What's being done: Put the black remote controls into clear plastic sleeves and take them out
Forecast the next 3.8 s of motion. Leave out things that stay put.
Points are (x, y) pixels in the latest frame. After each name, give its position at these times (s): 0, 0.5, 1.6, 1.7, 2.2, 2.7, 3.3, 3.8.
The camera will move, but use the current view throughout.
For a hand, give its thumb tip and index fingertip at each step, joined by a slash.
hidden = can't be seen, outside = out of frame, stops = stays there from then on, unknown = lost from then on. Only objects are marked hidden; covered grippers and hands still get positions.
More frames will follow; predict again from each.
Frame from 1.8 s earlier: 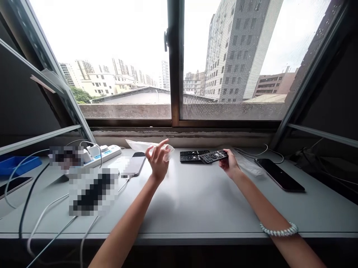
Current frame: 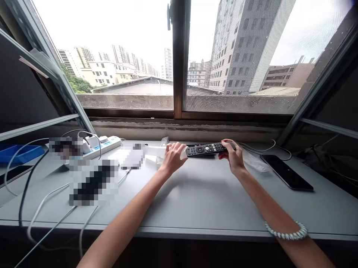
black remote control: (206, 150) (198, 154) (193, 153) (192, 154) (179, 154) (184, 149) (181, 142) (170, 154)
clear plastic sleeve: (163, 152) (164, 157) (189, 154) (190, 155) (184, 155) (186, 152) (185, 146) (171, 157)
left hand: (186, 155)/(186, 149) (188, 158)/(188, 155) (192, 160)/(188, 148) (193, 161)/(190, 148) (193, 160)/(199, 148) (187, 157)/(200, 151) (190, 148)/(190, 147) (174, 153)/(170, 149)
right hand: (222, 142)/(222, 142) (212, 148)/(204, 148) (214, 150)/(207, 144) (211, 153)/(205, 147) (206, 156)/(198, 149) (197, 160)/(193, 162) (199, 156)/(192, 155) (236, 156)/(237, 150)

